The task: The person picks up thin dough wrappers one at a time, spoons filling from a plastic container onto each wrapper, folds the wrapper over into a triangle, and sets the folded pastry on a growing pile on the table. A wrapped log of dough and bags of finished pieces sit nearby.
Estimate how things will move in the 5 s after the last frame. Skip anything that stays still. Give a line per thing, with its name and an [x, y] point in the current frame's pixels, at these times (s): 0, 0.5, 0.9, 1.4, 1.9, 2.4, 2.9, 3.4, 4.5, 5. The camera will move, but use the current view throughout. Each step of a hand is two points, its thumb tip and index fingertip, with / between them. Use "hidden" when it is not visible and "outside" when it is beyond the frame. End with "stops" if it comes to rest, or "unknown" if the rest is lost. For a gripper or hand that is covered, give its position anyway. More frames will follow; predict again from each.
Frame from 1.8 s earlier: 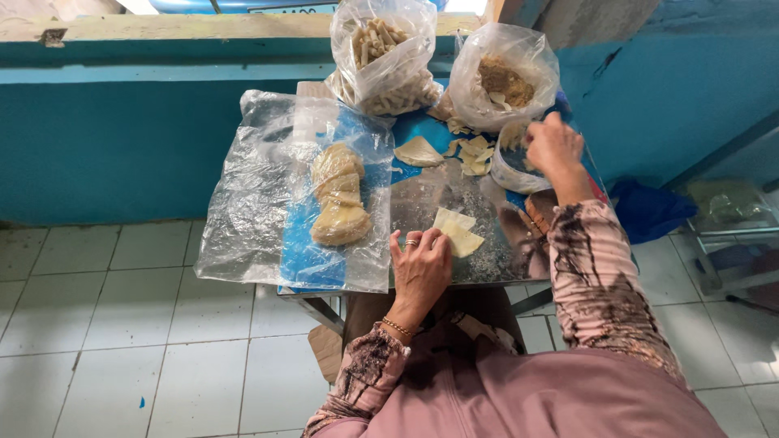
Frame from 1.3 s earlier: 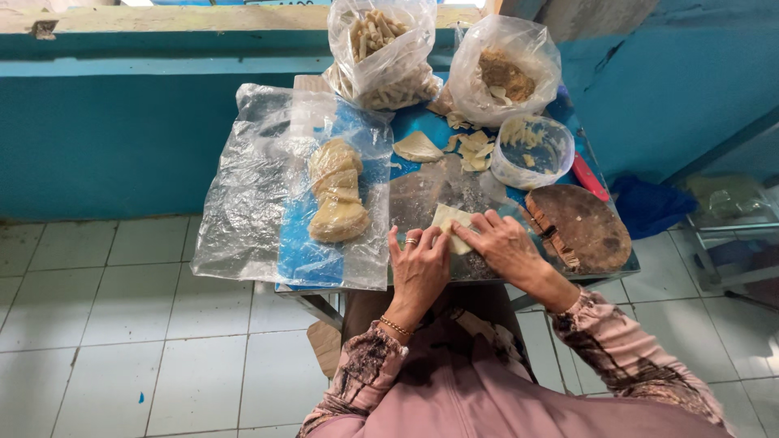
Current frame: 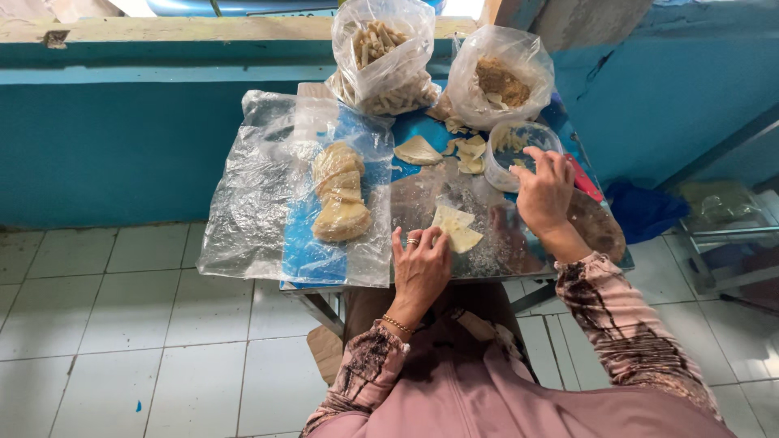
pale plastic spoon: [499, 101] [499, 101] [498, 103] [499, 86] [515, 83] [488, 185] [471, 225] [476, 220] [506, 93] [506, 93]
left hand: [445, 246]/[444, 239] [444, 248]/[443, 240] [442, 253]/[441, 240] [443, 256]/[440, 240] [441, 253]/[439, 243] [432, 248]/[433, 239] [443, 251]/[450, 234] [443, 252]/[449, 234] [436, 243]/[429, 242] [440, 244]/[429, 244]
right hand: [517, 180]/[513, 170] [531, 120]/[532, 115] [497, 109]/[514, 100] [515, 89]/[514, 93] [527, 76]/[528, 79] [502, 182]/[502, 182] [476, 225]/[478, 220] [483, 216]/[484, 212] [471, 240]/[481, 230] [470, 237]/[474, 233]

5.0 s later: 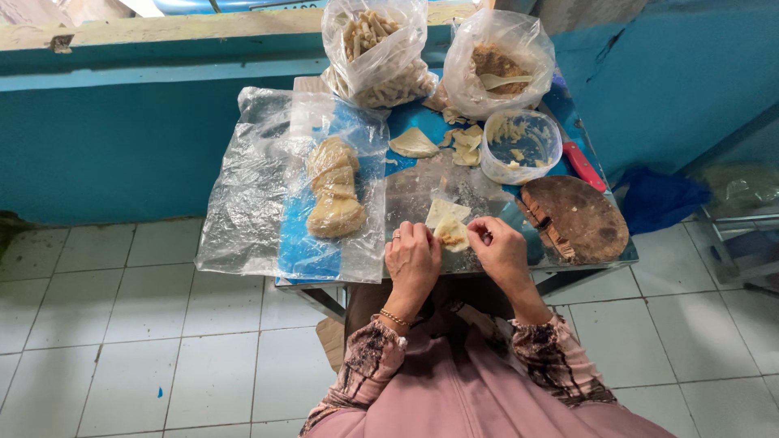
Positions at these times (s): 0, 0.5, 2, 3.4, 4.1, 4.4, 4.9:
thin yellowish dough wrapper: [452, 235] [453, 239] [452, 249] [452, 252] [453, 247] [449, 240] [445, 158]
left hand: [438, 238]/[427, 238] [444, 241]/[438, 232] [442, 250]/[438, 245] [443, 258]/[442, 256] [441, 250]/[445, 246] [442, 242]/[442, 238] [435, 223]/[435, 228]
right hand: [469, 230]/[472, 226] [463, 241]/[469, 224] [459, 265]/[454, 256] [456, 252]/[460, 248] [463, 247]/[455, 237] [456, 249]/[454, 230] [463, 163]/[445, 161]

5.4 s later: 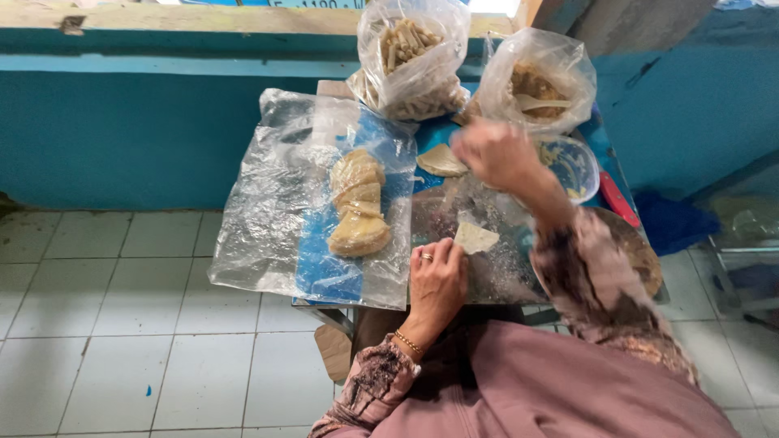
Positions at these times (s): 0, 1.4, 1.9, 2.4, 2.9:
thin pale dough wrapper: [475, 237] [481, 258] stops
left hand: [462, 260]/[458, 248] [461, 258]/[460, 250] [462, 277]/[467, 269] [473, 247]/[473, 241] [472, 247]/[477, 242]
right hand: [457, 149]/[461, 150] [509, 233]/[508, 225] [543, 204]/[547, 192] [533, 212]/[530, 203] [495, 266]/[504, 245]

